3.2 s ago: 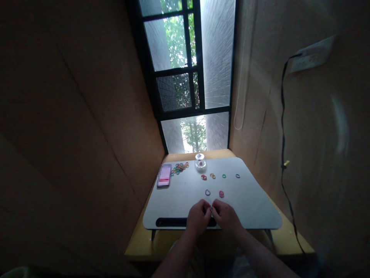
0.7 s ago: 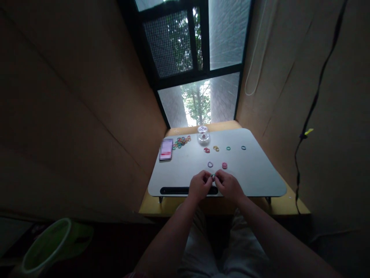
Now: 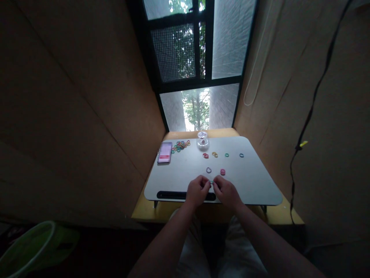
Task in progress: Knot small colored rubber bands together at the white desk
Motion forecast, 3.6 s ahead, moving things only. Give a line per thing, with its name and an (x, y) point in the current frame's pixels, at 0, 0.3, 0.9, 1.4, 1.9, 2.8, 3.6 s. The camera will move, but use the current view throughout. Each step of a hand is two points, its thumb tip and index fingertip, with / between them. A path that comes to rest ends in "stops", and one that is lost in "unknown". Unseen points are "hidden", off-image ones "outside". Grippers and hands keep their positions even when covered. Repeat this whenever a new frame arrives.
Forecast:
green rubber band: (212, 183) (212, 183) (211, 182) (212, 183) (211, 183) (212, 183) (228, 157)
right hand: (214, 184)/(215, 187) (214, 183)/(215, 187) (214, 183)/(216, 187) (214, 183)/(216, 186) (214, 184)/(215, 187) (215, 184)/(215, 188) (228, 158)/(230, 160)

